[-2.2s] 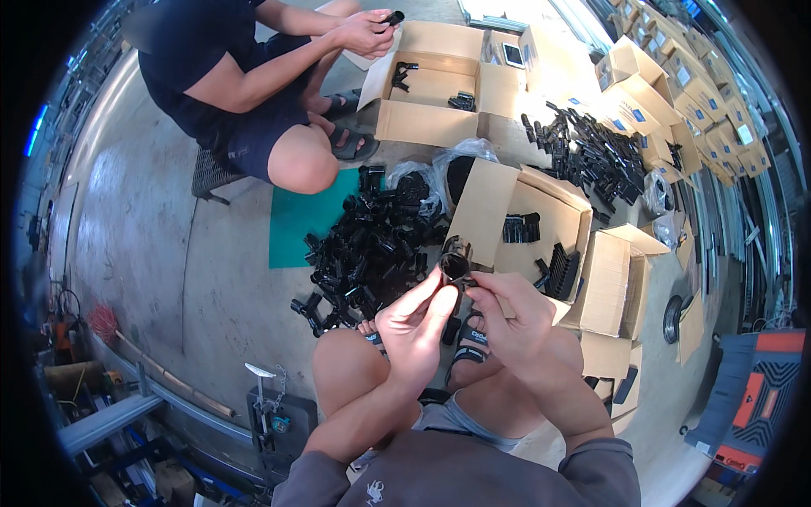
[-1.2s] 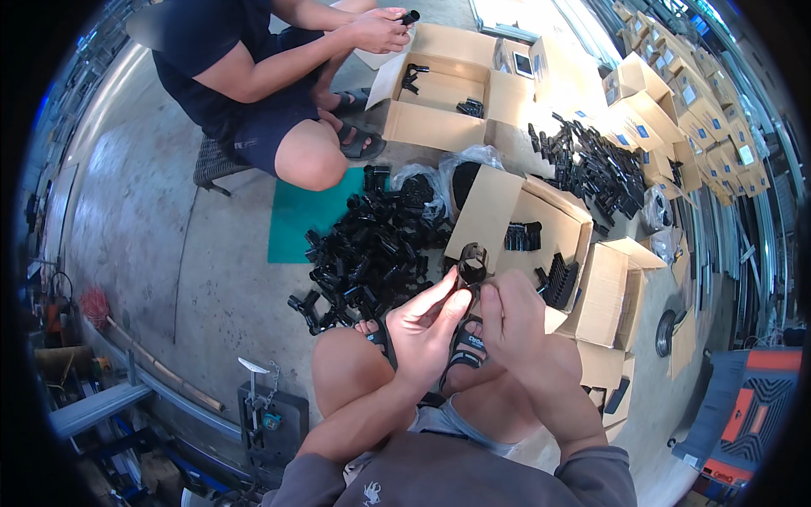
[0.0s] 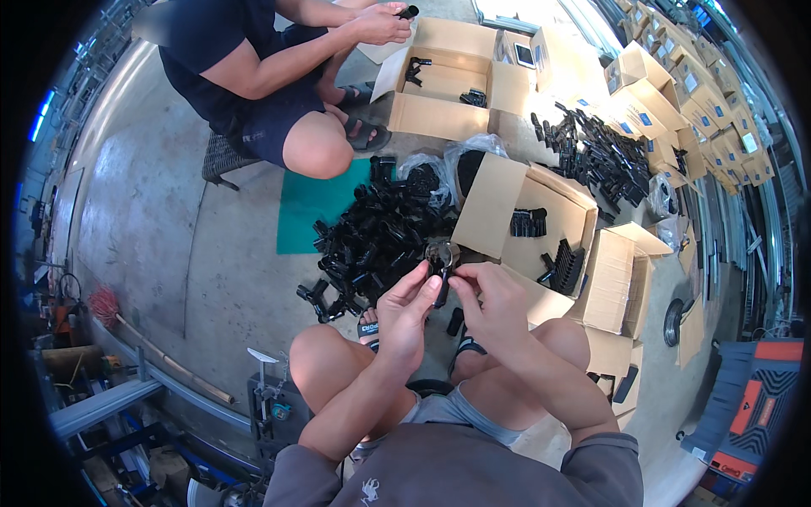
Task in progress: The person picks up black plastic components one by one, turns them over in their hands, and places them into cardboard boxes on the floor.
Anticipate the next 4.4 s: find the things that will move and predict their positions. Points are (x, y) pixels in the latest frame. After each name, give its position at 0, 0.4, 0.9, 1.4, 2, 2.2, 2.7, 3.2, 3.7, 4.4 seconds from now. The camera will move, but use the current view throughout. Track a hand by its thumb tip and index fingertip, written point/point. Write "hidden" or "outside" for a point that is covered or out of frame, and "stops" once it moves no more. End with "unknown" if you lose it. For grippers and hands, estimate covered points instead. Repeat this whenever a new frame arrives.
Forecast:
black pipe clamp assembly: (441, 264) (486, 278) (544, 248) (566, 244) hidden hidden hidden hidden hidden hidden
black pipe clamp half: hidden hidden hidden hidden hidden hidden hidden (459, 274) (374, 228) (449, 277)
black pipe clamp half: hidden hidden hidden hidden hidden hidden (554, 230) (634, 208) (658, 263) (594, 275)
left hand: (431, 281)/(432, 262) (434, 274)/(424, 261) (452, 327)/(440, 311) (470, 357)/(475, 344) (484, 292)/(478, 282) (478, 332)/(468, 326) (450, 419)/(436, 406) (470, 295)/(460, 288) (402, 256)/(392, 233) (447, 297)/(438, 261)
right hand: (456, 281)/(463, 275) (494, 254)/(489, 268) (532, 253)/(527, 264) (557, 227)/(562, 228) (542, 231)/(552, 231) (538, 235)/(550, 236) (557, 232)/(562, 232) (631, 204)/(631, 194) (662, 265)/(662, 251) (607, 288)/(602, 274)

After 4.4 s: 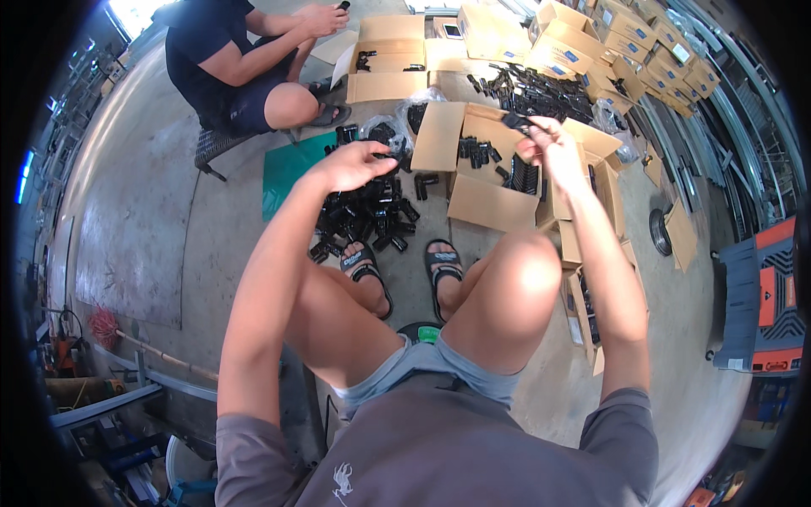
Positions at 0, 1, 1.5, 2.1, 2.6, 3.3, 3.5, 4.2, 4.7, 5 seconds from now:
black pipe clamp half: (397, 155) (408, 116) (406, 78) (409, 105) (405, 105) (407, 116) (410, 112) (380, 99) (337, 111) (344, 114)
black pipe clamp half: (518, 123) (479, 156) (419, 87) (415, 102) (410, 100) (411, 111) (414, 108) (384, 95) (342, 109) (349, 111)
left hand: (395, 164)/(388, 151) (417, 114)/(413, 114) (422, 89)/(424, 84) (420, 126)/(412, 105) (414, 123)/(408, 102) (417, 129)/(413, 112) (417, 128)/(416, 105) (394, 109)/(391, 94) (350, 109)/(348, 112) (357, 113)/(356, 113)
right hand: (534, 129)/(527, 123) (477, 160)/(482, 166) (440, 113)/(438, 91) (430, 93)/(425, 83) (422, 102)/(419, 79) (420, 121)/(412, 92) (422, 121)/(413, 91) (418, 89)/(414, 75) (420, 136)/(420, 136) (426, 139)/(423, 139)

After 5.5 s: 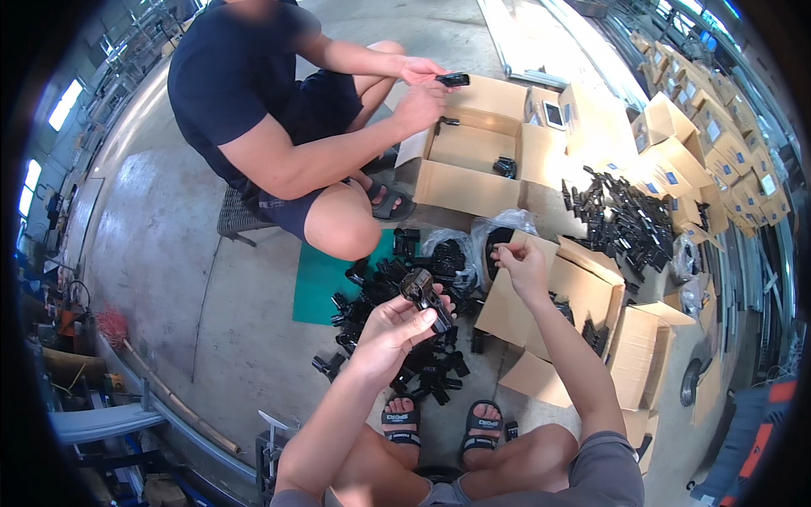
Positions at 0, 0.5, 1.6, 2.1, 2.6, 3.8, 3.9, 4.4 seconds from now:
black pipe clamp half: (421, 298) (467, 334) (497, 355) (505, 355) (515, 359) (534, 341) (535, 352) (379, 305)
black pipe clamp half: (428, 295) (477, 331) (506, 352) (513, 350) (524, 353) (541, 335) (543, 346) (384, 305)
small black bolt: (495, 253) (497, 346) (519, 364) (523, 363) hidden hidden hidden hidden
left hand: (434, 310)/(438, 289) (483, 353)/(472, 354) (514, 388)/(523, 359) (514, 386)/(520, 355) (516, 388)/(517, 357) (522, 378)/(510, 339) (526, 374)/(519, 350) (366, 312)/(385, 307)
right hand: (502, 250)/(506, 248) (520, 360)/(504, 346) (530, 371)/(529, 361) (531, 362)/(526, 356) (537, 363)/(536, 358) (540, 357)/(538, 343) (546, 361)/(537, 351) (454, 254)/(452, 255)

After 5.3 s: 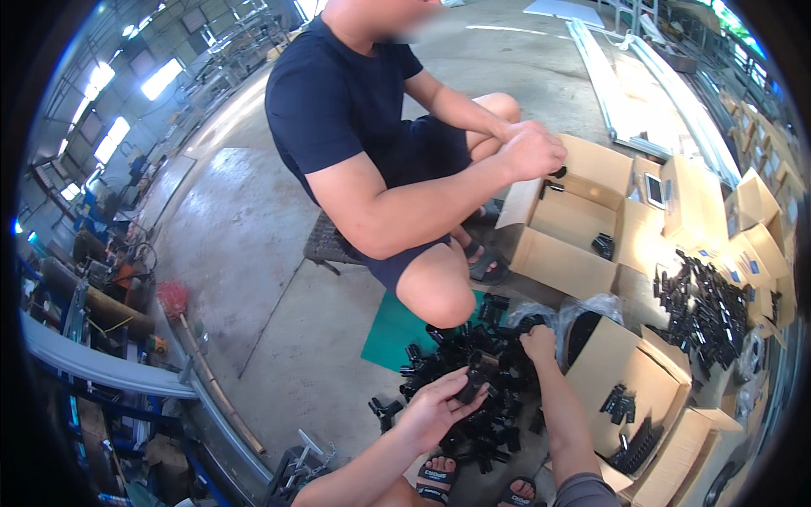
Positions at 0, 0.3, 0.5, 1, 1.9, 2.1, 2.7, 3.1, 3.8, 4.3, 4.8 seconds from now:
black pipe clamp half: (475, 376) (457, 371) (461, 380) (466, 375) (468, 378) (467, 378) (465, 378) (526, 426) (560, 468) (557, 459) (555, 467)
black pipe clamp half: (482, 376) (463, 372) (467, 381) (472, 377) (473, 379) (472, 380) (470, 379) (532, 426) (568, 470) (567, 461) (566, 469)
left hand: (463, 377)/(476, 368) (444, 377)/(459, 365) (446, 382)/(462, 366) (448, 381)/(463, 369) (457, 390)/(470, 378) (451, 391)/(469, 381) (446, 384)/(463, 375) (521, 427)/(540, 411) (540, 482)/(556, 451) (535, 480)/(549, 447) (533, 486)/(547, 454)
right hand: (528, 336)/(533, 337) (528, 339)/(533, 336) (521, 342)/(533, 336) (520, 337)/(524, 334) (519, 330)/(517, 331) (516, 334)/(514, 336) (525, 341)/(528, 337) (571, 451)/(573, 433) (577, 488)/(584, 479) (562, 485)/(569, 479) (565, 488)/(577, 479)

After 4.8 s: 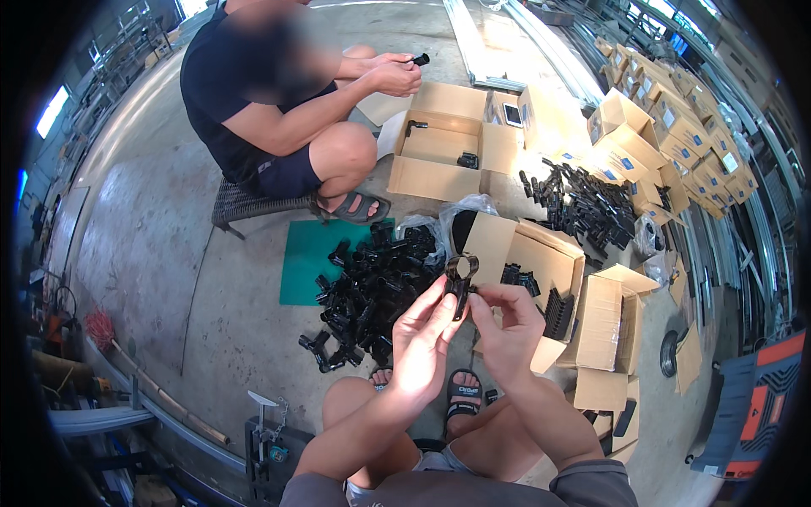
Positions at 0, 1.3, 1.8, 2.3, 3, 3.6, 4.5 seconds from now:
black pipe clamp half: (456, 281) (476, 281) (445, 281) (465, 294) (463, 297) (462, 300) (479, 335)
black pipe clamp half: (466, 281) (484, 283) (453, 282) (473, 296) (472, 301) (470, 301) (485, 339)
left hand: (446, 303)/(445, 276) (457, 310)/(449, 282) (434, 308)/(429, 280) (459, 318)/(451, 289) (455, 313)/(453, 287) (453, 318)/(456, 295) (482, 356)/(482, 318)
right hand: (475, 299)/(481, 288) (484, 293)/(483, 293) (455, 303)/(463, 301) (489, 283)/(477, 276) (488, 291)/(476, 287) (483, 293)/(478, 286) (485, 300)/(475, 306)

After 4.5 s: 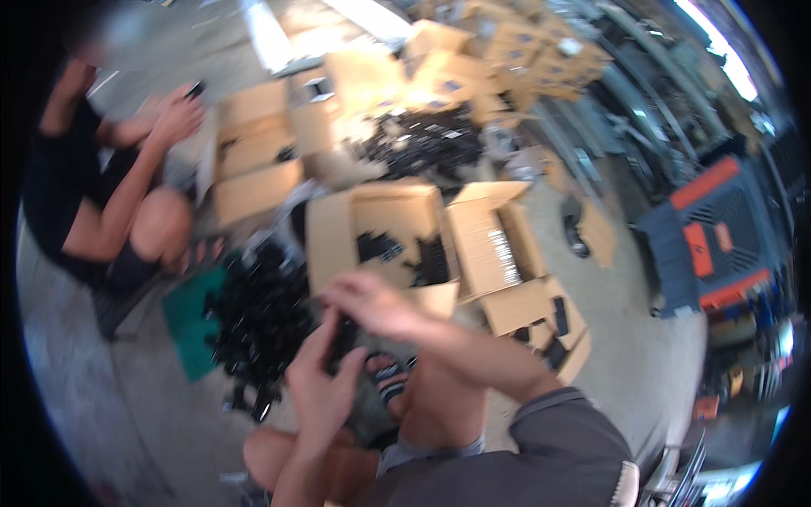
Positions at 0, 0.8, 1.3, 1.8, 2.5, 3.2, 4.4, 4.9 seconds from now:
black pipe clamp half: hidden (387, 243) (389, 219) (287, 286) (276, 292) (273, 296) (265, 305) (264, 312)
black pipe clamp half: hidden (392, 243) (394, 218) (297, 292) (291, 290) (309, 290) (278, 306) (275, 313)
left hand: (348, 353)/(327, 316) (329, 353)/(330, 335) (320, 325)/(312, 304) (282, 282)/(273, 272) (284, 304)/(269, 303) (287, 312)/(265, 278) (284, 325)/(242, 287) (287, 332)/(283, 318)
right hand: (324, 295)/(323, 304) (384, 254)/(399, 234) (389, 227)/(395, 227) (294, 309)/(303, 287) (302, 312)/(303, 289) (311, 308)/(307, 277) (300, 337)/(281, 288) (297, 340)/(278, 288)

